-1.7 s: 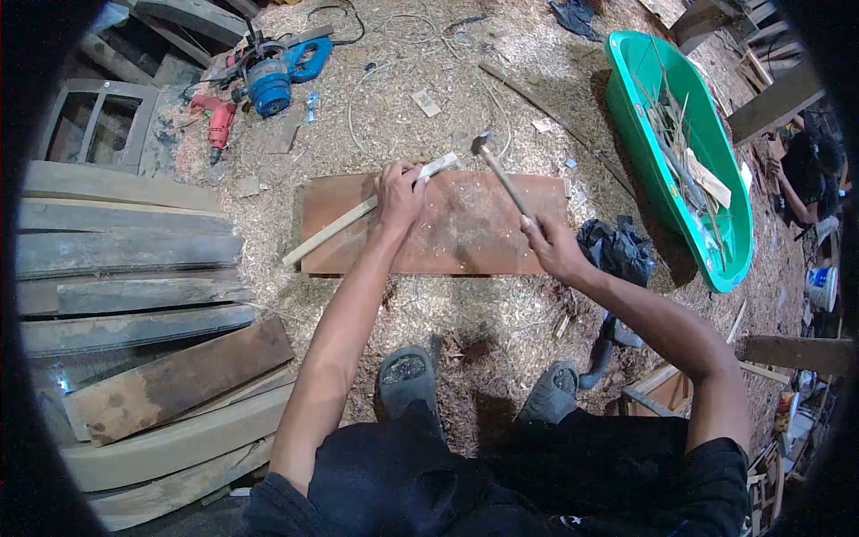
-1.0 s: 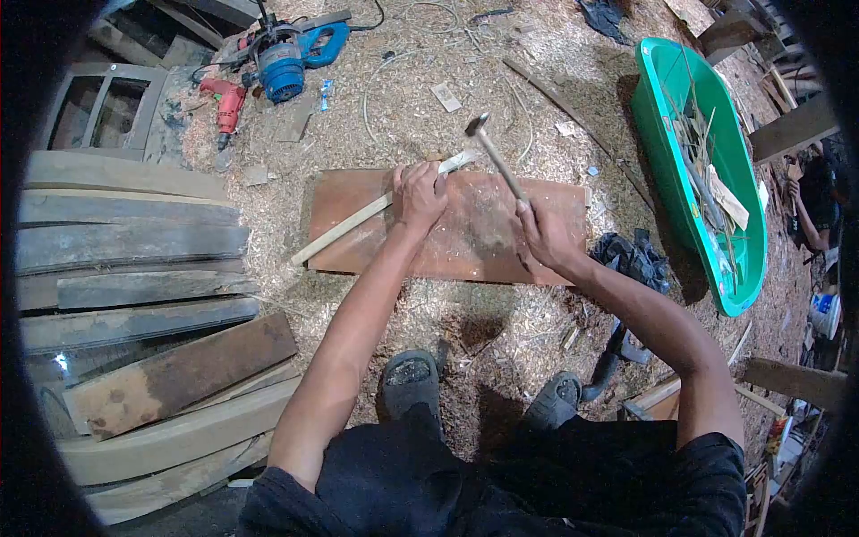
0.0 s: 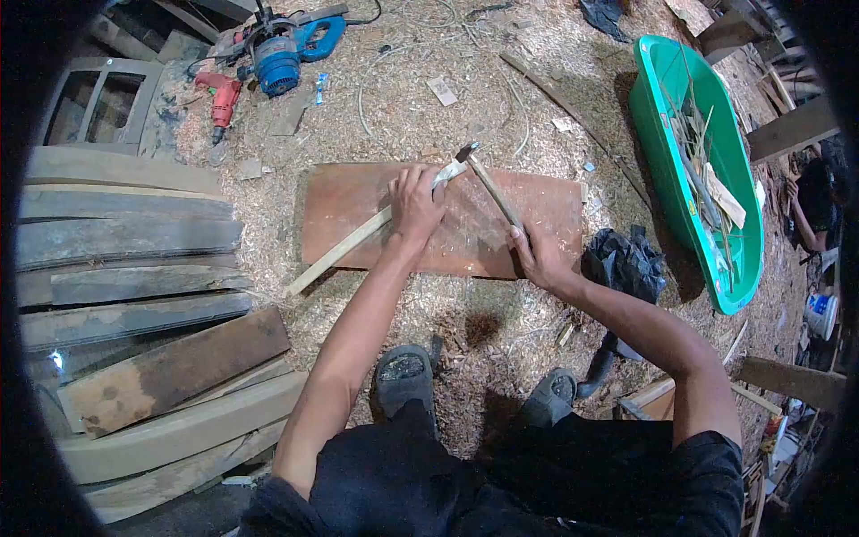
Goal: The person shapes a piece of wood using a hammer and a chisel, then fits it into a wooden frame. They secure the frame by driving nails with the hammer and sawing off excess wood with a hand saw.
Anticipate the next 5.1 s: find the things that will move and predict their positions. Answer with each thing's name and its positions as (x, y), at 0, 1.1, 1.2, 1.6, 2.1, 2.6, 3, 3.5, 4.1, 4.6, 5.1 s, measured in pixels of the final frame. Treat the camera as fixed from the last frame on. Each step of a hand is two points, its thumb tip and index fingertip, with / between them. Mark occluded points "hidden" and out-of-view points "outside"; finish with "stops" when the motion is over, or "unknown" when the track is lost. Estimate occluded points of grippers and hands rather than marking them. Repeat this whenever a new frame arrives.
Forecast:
wooden-handled hammer: (495, 192) (482, 188) (485, 181) (484, 183) (485, 180) (482, 185) (486, 182) (516, 166) (551, 256) stops
thin pale wooden strip: (378, 220) (378, 222) (380, 220) (380, 220) (382, 219) (377, 221) (378, 218) (380, 217) (451, 218) (449, 244) (497, 166)
left hand: (443, 183)/(437, 170) (442, 176)/(435, 165) (442, 176)/(436, 166) (441, 177)/(433, 169) (441, 173)/(435, 166) (441, 172)/(435, 162) (440, 172)/(432, 162) (434, 168)/(427, 160) (479, 144)/(486, 145) (498, 156)/(507, 156) (495, 174)/(503, 195)
right hand: (514, 231)/(519, 233) (504, 219)/(513, 223) (507, 219)/(516, 222) (504, 215)/(515, 218) (507, 218)/(516, 218) (507, 213)/(517, 214) (509, 211)/(519, 214) (524, 209)/(528, 213) (506, 150)/(510, 128) (521, 148)/(531, 145) (593, 66)/(597, 69)

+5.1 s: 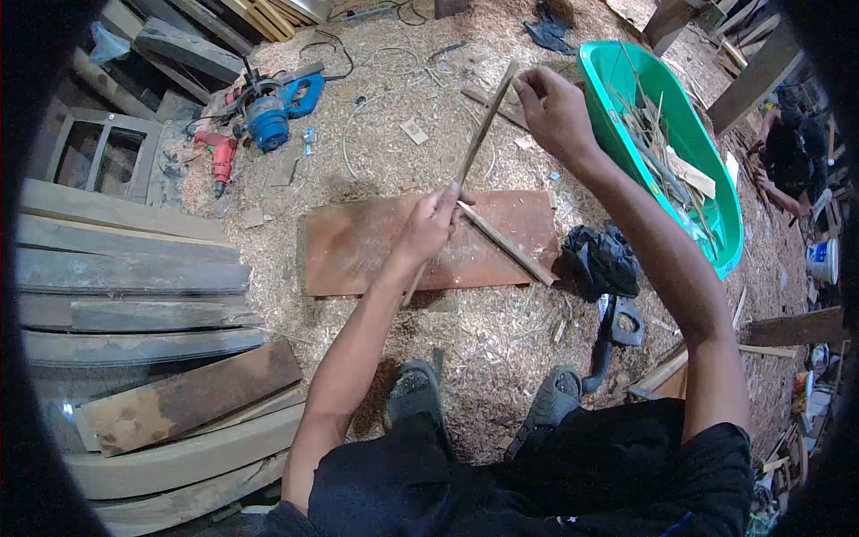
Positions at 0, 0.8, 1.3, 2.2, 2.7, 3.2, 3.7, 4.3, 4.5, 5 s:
wooden-handled hammer: (499, 239) (499, 239) (499, 239) (499, 239) (499, 239) (499, 239) (499, 239) (497, 222) (511, 210) (536, 186)
thin pale wooden strip: (459, 181) (469, 208) (483, 209) (466, 190) (455, 215) (466, 239) (484, 209) (403, 237) stops
left hand: (457, 187)/(469, 205) (461, 182)/(487, 203) (468, 156)/(502, 190) (446, 140)/(473, 152) (389, 123)/(427, 132) (452, 168)/(449, 183) (483, 241)/(482, 228) (400, 235)/(403, 236) (415, 244)/(412, 250) (456, 251)/(451, 240)
right hand: (517, 82)/(523, 83) (495, 122)/(505, 120) (497, 75)/(507, 57) (468, 110)/(477, 121) (450, 161)/(463, 174) (462, 193)/(477, 211) (497, 172)/(499, 197) (520, 248)/(528, 234) (536, 233)/(544, 225) (551, 223)/(556, 239)

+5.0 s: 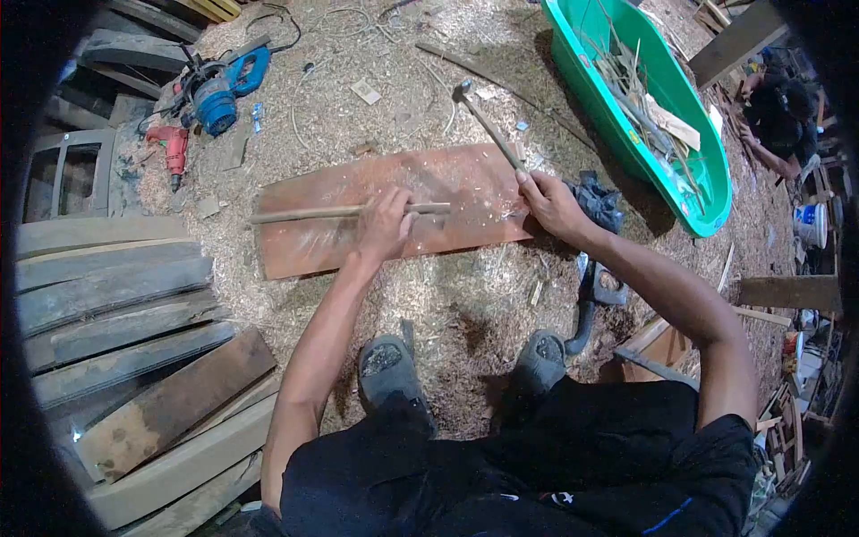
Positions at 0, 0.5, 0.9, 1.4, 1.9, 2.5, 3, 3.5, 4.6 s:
wooden-handled hammer: (495, 137) (468, 173) (455, 164) (443, 173) (457, 126) (465, 192) (482, 202) stops
thin pale wooden strip: (352, 211) (364, 211) (371, 208) (356, 200) (359, 197) (368, 249) (389, 243) (391, 244) (362, 227)
left hand: (415, 215)/(408, 204) (381, 186)/(378, 175) (381, 182)/(388, 186) (364, 169)/(371, 172) (367, 167)/(373, 168) (389, 169)/(395, 152) (430, 178)/(421, 131) (429, 179)/(426, 130) (361, 133)/(334, 91)
right hand: (517, 177)/(525, 195) (498, 201)/(509, 208) (492, 194)/(495, 197) (489, 198)/(487, 188) (486, 178)/(484, 169) (489, 222)/(493, 208) (425, 168)/(437, 143) (445, 148)/(443, 135) (463, 156)/(469, 162)

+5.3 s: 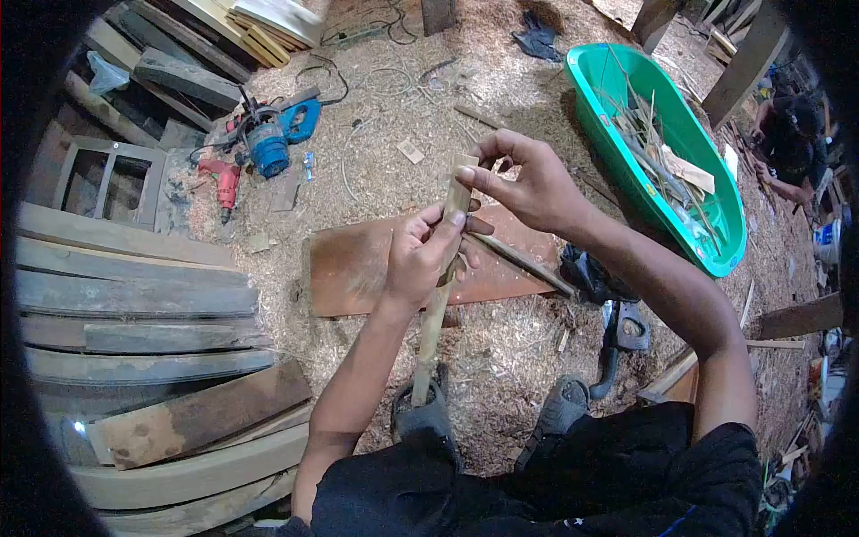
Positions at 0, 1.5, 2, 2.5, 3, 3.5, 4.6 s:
wooden-handled hammer: (517, 259) (517, 259) (517, 259) (517, 259) (517, 259) (517, 259) (504, 246)
thin pale wooden strip: (440, 285) (442, 245) (455, 221) (490, 131) (441, 235) (455, 239) (417, 256)
left hand: (458, 211)/(473, 206) (450, 165)/(470, 169) (472, 142)/(489, 156) (480, 58)/(485, 70) (437, 177)/(428, 167) (450, 181)/(446, 174) (386, 175)/(418, 179)
right hand: (463, 177)/(475, 166) (478, 155)/(472, 139) (494, 130)/(499, 119) (497, 48)/(503, 46) (453, 167)/(443, 163) (455, 169)/(451, 165) (503, 263)/(512, 235)

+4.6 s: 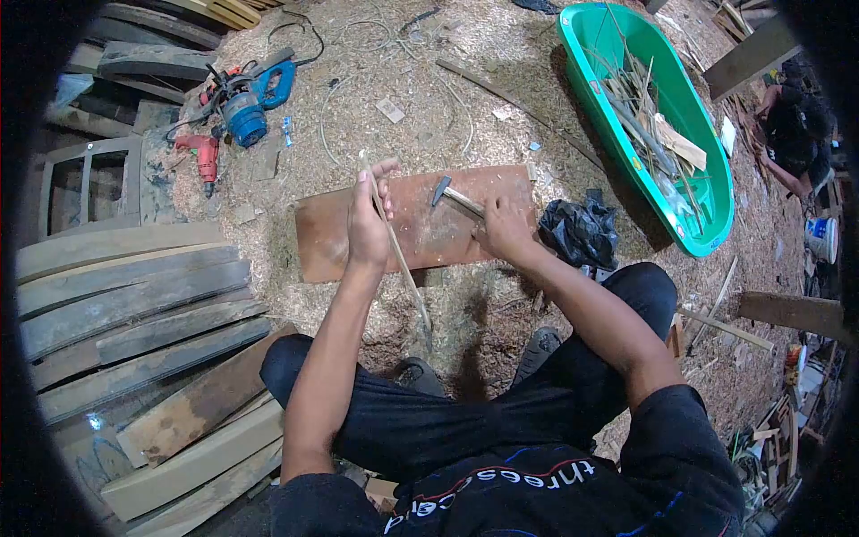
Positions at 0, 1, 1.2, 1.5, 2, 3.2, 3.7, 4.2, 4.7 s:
wooden-handled hammer: (483, 212) (447, 190) (444, 174) (486, 136) (465, 143) (429, 203) (435, 207) (423, 198) (438, 197)
thin pale wooden strip: (395, 244) (334, 181) (317, 180) (311, 182) (319, 173) (360, 174) (363, 164) (350, 165) (344, 150)
left hand: (361, 170)/(394, 165) (218, 164)/(264, 159) (198, 183)/(238, 176) (173, 209)/(214, 198) (212, 165)/(254, 154) (350, 158)/(370, 185) (355, 149)/(376, 177) (342, 145)/(366, 174) (335, 139)/(364, 167)
right hand: (482, 229)/(491, 202) (441, 209)/(440, 204) (440, 198)/(440, 188) (466, 156)/(467, 145) (455, 175)/(460, 173) (410, 235)/(410, 232) (418, 239)/(428, 236) (417, 233)/(420, 229) (418, 216)/(420, 220)

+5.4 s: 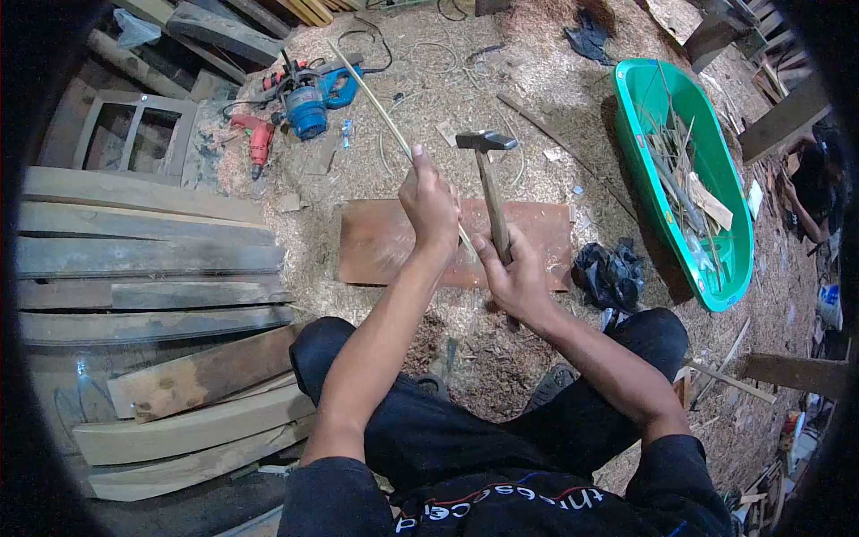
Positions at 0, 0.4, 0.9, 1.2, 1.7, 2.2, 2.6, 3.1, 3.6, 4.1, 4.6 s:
wooden-handled hammer: (497, 217) (491, 210) (492, 218) (495, 219) (496, 225) (501, 214) (496, 217) (496, 198) (500, 217) (512, 223) (499, 211)
thin pale wooden strip: (409, 153) (420, 150) (411, 150) (409, 156) (415, 177) (409, 158) (413, 166) (350, 157) (339, 170) (343, 160) (340, 142)
left hand: (414, 147)/(434, 184) (424, 150)/(446, 182) (400, 140)/(426, 173) (406, 146)/(429, 179) (425, 157)/(434, 182) (415, 140)/(426, 174) (420, 146)/(432, 179) (410, 151)/(422, 186) (416, 170)/(421, 209) (433, 171)/(434, 208) (428, 157)/(431, 199)
right hand: (477, 243)/(483, 240) (480, 233)/(482, 233) (478, 240)/(480, 240) (474, 242)/(478, 241) (476, 229)/(478, 245) (477, 224)/(478, 232) (471, 233)/(475, 237) (482, 213)/(491, 214) (478, 217)/(479, 226) (492, 215)/(486, 226) (483, 221)/(489, 221)

